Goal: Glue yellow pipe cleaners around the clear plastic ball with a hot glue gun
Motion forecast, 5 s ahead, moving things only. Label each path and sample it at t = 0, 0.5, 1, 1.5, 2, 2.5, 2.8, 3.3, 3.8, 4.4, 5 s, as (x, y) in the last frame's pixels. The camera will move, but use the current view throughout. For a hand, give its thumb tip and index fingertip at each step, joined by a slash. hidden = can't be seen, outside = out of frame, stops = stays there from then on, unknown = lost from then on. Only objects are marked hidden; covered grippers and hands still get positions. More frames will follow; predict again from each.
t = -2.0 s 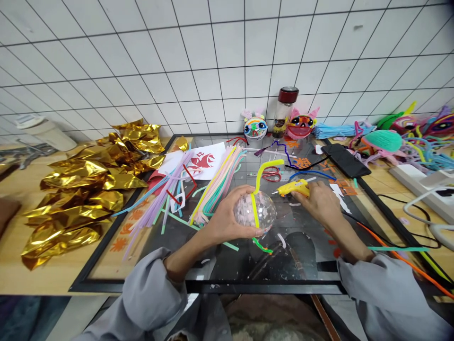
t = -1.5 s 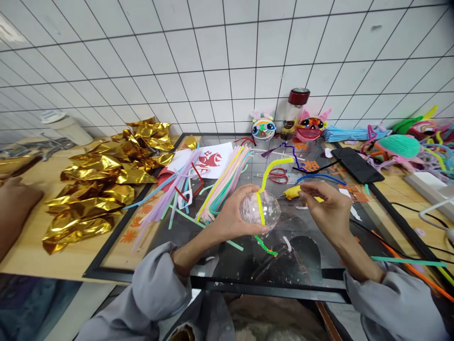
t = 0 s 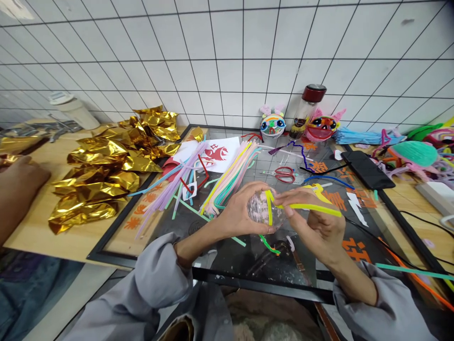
yellow pipe cleaner: (292, 207) (290, 213) (287, 217) (288, 218) (288, 218) (288, 220) stops
right hand: (286, 207)/(281, 209) (283, 214)/(278, 214) (283, 217)/(277, 218) (284, 218)/(278, 219) (284, 218)/(278, 219) (284, 219)/(277, 219) stops

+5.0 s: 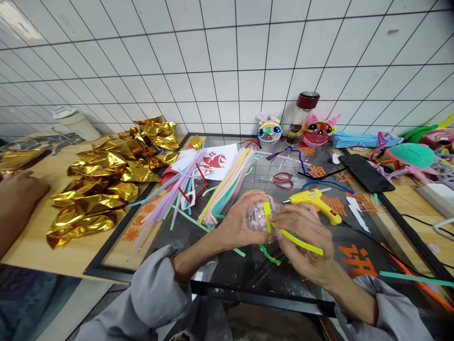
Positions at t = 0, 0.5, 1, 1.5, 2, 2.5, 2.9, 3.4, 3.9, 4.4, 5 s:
clear plastic ball: (263, 217) (263, 217) (263, 217) (263, 217) (264, 218) (266, 218) (266, 221) (267, 222) (267, 222) (268, 223) (271, 231)
yellow pipe cleaner: (283, 231) (283, 232) (283, 233) (283, 233) (283, 231) (284, 228) (284, 225) (288, 221) (289, 218) (292, 213) (291, 200)
left hand: (274, 240)/(270, 203) (274, 240)/(266, 198) (274, 241)/(269, 203) (274, 240)/(270, 203) (274, 240)/(273, 204) (274, 252)/(274, 202) (274, 250)/(275, 204) (277, 253)/(276, 206) (276, 252)/(277, 207) (276, 251)/(277, 207) (276, 262)/(280, 214)
right hand: (280, 232)/(273, 232) (279, 232)/(273, 232) (279, 232)/(273, 233) (278, 232)/(274, 232) (280, 231)/(273, 231) (281, 229)/(273, 228) (281, 228)/(276, 224) (283, 222)/(278, 221) (284, 220)/(280, 219) (285, 215)/(282, 217) (289, 205)/(288, 209)

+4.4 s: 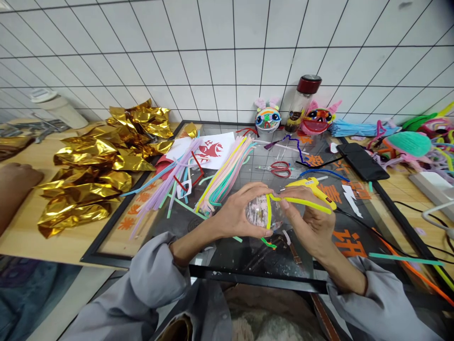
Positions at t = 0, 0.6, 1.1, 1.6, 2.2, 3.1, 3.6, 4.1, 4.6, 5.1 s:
clear plastic ball: (265, 210) (267, 217) (265, 217) (262, 209) (259, 205) (259, 202) (259, 202) (261, 203) stops
yellow pipe cleaner: (289, 200) (289, 187) (282, 180) (265, 174) (259, 171) (257, 165) (260, 173) (264, 174) (266, 175) (267, 176)
yellow hot glue gun: (310, 186) (310, 186) (310, 186) (310, 186) (307, 187) (317, 161) (313, 176) (311, 178) stops
left hand: (272, 237)/(274, 194) (272, 246)/(277, 201) (273, 243)/(276, 199) (269, 226)/(263, 188) (265, 220)/(259, 185) (265, 216)/(257, 181) (266, 221)/(260, 184) (268, 226)/(263, 184) stops
right hand: (282, 202)/(279, 203) (286, 192)/(285, 196) (281, 187)/(279, 190) (283, 193)/(290, 179) (313, 186)/(322, 186) (302, 175)/(320, 177) (305, 184)/(316, 187) (305, 186)/(312, 186) (305, 186)/(312, 189) (306, 186)/(312, 193)

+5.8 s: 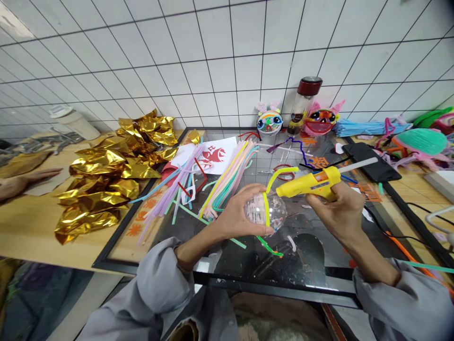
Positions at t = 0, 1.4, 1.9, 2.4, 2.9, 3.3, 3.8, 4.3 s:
right hand: (312, 193)/(322, 201) (313, 194)/(325, 203) (315, 193)/(328, 203) (313, 193)/(328, 204) (314, 193)/(329, 203) (317, 193)/(333, 204) (314, 193)/(328, 203) (312, 195)/(324, 202)

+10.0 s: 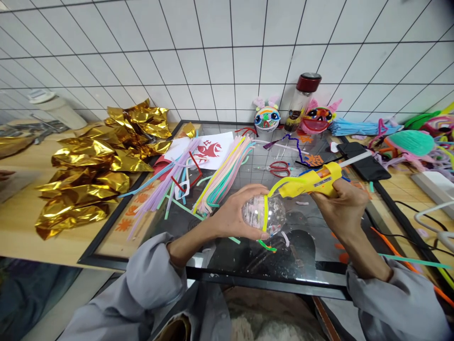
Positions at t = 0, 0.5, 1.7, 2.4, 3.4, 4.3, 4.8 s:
clear plastic ball: (264, 214) (264, 213) (255, 200) (259, 204) (261, 209) (263, 209) (253, 201)
yellow pipe cleaner: (275, 187) (275, 185) (255, 167) (261, 170) (270, 180) (270, 187) (269, 184)
yellow hot glue gun: (314, 181) (314, 181) (301, 187) (294, 192) stops
left hand: (269, 242)/(271, 196) (269, 242)/(271, 196) (263, 217)/(255, 180) (266, 222)/(259, 183) (269, 230)/(266, 189) (270, 230)/(267, 188) (261, 220)/(258, 182)
right hand: (313, 188)/(328, 200) (313, 189)/(325, 200) (297, 193)/(310, 192) (298, 187)/(306, 175) (287, 175)/(277, 170) (280, 186)/(271, 184) (285, 182)/(275, 179)

